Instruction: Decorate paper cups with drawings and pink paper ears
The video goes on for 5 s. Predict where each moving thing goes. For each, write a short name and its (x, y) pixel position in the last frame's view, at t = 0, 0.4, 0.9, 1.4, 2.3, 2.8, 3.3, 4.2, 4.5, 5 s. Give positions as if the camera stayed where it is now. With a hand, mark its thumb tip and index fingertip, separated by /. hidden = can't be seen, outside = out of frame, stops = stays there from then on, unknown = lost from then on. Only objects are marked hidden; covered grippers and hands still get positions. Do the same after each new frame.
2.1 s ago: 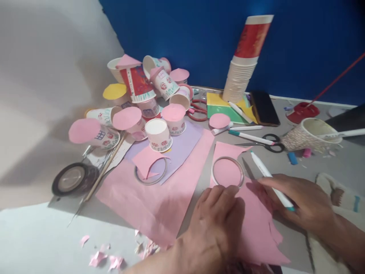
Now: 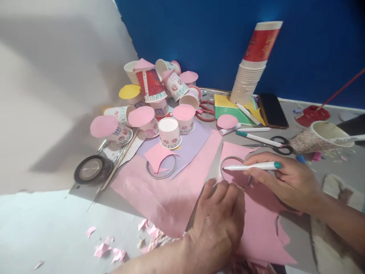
pink paper sheet with cut edges: (255, 217) (257, 216) (256, 216) (257, 216) (256, 212) (258, 214) (258, 214) (249, 212) stops
metal ring bangle: (236, 172) (235, 172) (234, 172) (235, 172) (234, 172) (235, 172) (235, 171) (236, 170) (236, 166) (189, 168)
white marker with teal end: (253, 166) (252, 167) (253, 166) (256, 164) (242, 159) (289, 163) (256, 166) (291, 159) (296, 151) (278, 151)
left hand: (237, 208)/(241, 199) (238, 208)/(240, 202) (237, 208)/(239, 201) (236, 207)/(242, 194) (236, 206)/(240, 207) (235, 204)/(240, 206) (234, 203)/(240, 205) (234, 183)/(241, 155) (228, 174)/(229, 141) (187, 174)/(184, 152)
right hand: (247, 166)/(242, 167) (247, 166)/(242, 166) (247, 166)/(243, 168) (251, 161)/(254, 169) (238, 155)/(238, 164) (280, 159)/(274, 166) (254, 166)/(249, 170) (301, 155)/(294, 159) (305, 151)/(290, 149) (278, 158)/(266, 153)

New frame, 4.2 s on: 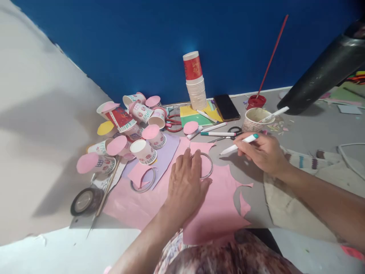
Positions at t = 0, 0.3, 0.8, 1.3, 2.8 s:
pink paper sheet with cut edges: (214, 198) (214, 198) (214, 198) (214, 198) (182, 158)
metal ring bangle: (202, 166) (199, 163) (165, 175) (161, 174) hidden
white marker with teal end: (238, 145) (241, 137) (233, 141) (217, 129) (225, 155)
black-handled scissors: (229, 135) (229, 135) (229, 135) (229, 135) (217, 138)
left hand: (205, 177)/(201, 153) (195, 172)/(185, 146) (165, 181)/(158, 164) (175, 181)/(170, 169) (178, 145)/(164, 135)
right hand: (237, 141)/(236, 145) (239, 137)/(234, 138) (230, 147)/(223, 146) (214, 141)/(212, 141) (229, 133)/(222, 133)

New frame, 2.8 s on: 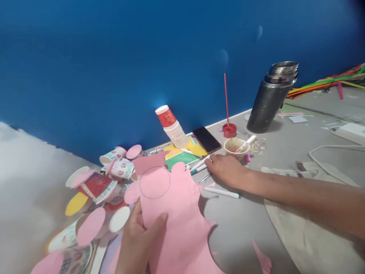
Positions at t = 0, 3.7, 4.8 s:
pink paper sheet with cut edges: (177, 221) (205, 237) (215, 240)
black-handled scissors: (208, 175) (222, 192) (225, 199)
left hand: (167, 208)/(152, 192) (187, 195)/(185, 193) (195, 198)/(195, 197)
right hand: (217, 167)/(211, 168) (224, 213)/(239, 209) (229, 223)/(245, 216)

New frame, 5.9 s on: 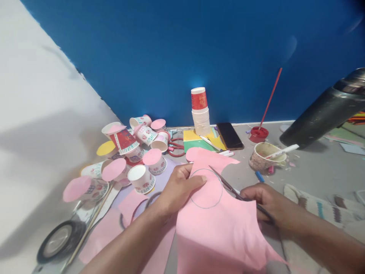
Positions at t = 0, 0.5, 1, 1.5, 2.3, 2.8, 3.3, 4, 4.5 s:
pink paper sheet with cut edges: (217, 225) (216, 224) (214, 226) (215, 231) (217, 237) (215, 240) (213, 245) (211, 253) (209, 259)
black-handled scissors: (240, 197) (238, 197) (239, 198) (240, 201) (243, 203) (245, 205) (245, 208) (246, 213) (247, 217)
left hand: (213, 180)/(208, 182) (214, 180)/(208, 182) (217, 183)/(214, 183) (215, 188)/(214, 184) (216, 196)/(217, 194) (214, 199)/(222, 194) (213, 203)/(221, 200) (212, 214)/(224, 209) (210, 220)/(221, 219)
right hand: (243, 215)/(255, 219) (242, 218)/(252, 221) (240, 223)/(255, 222) (242, 222)/(258, 223) (245, 220)/(262, 227) (247, 224)/(267, 229) (248, 226)/(267, 230) (249, 238)/(264, 236) (250, 242)/(266, 241)

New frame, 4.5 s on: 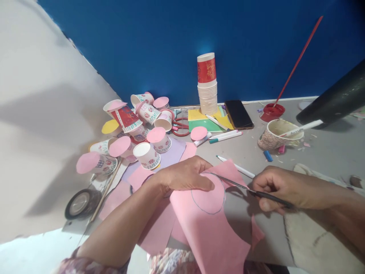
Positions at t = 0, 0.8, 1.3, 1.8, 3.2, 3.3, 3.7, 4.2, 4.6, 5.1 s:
pink paper sheet with cut edges: (212, 224) (207, 184) (186, 155) (166, 129) (177, 148) (178, 149) (182, 147) (185, 147) stops
black-handled scissors: (251, 191) (265, 153) (253, 166) (233, 170) (241, 165) (241, 164) (242, 164) (244, 163) stops
left hand: (215, 192)/(225, 192) (194, 192)/(194, 189) unknown
right hand: (253, 212)/(269, 212) (270, 163)/(272, 175) (266, 169)/(258, 190) (229, 179)/(243, 189) (250, 174)/(238, 189) (252, 171)/(239, 188) (254, 170)/(240, 187) (255, 169)/(243, 186) stops

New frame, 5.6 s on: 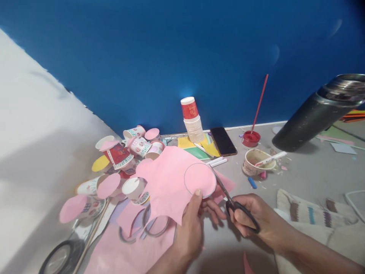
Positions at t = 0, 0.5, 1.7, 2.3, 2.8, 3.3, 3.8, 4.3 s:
pink paper sheet with cut edges: (173, 180) (174, 178) (176, 174) (175, 172) (177, 171) (180, 176) stops
left hand: (198, 188)/(221, 217) (196, 186)/(217, 195) (197, 186)/(215, 203) (199, 187)/(214, 208) (197, 188)/(212, 210) (197, 182)/(206, 203) (198, 182)/(208, 206) (195, 181)/(201, 191)
right hand: (234, 211)/(234, 228) (234, 211)/(236, 228) (235, 214)/(240, 229) (233, 217)/(241, 230) (231, 220)/(242, 230) (230, 221)/(239, 235) (232, 218)/(242, 238) (229, 220)/(243, 237)

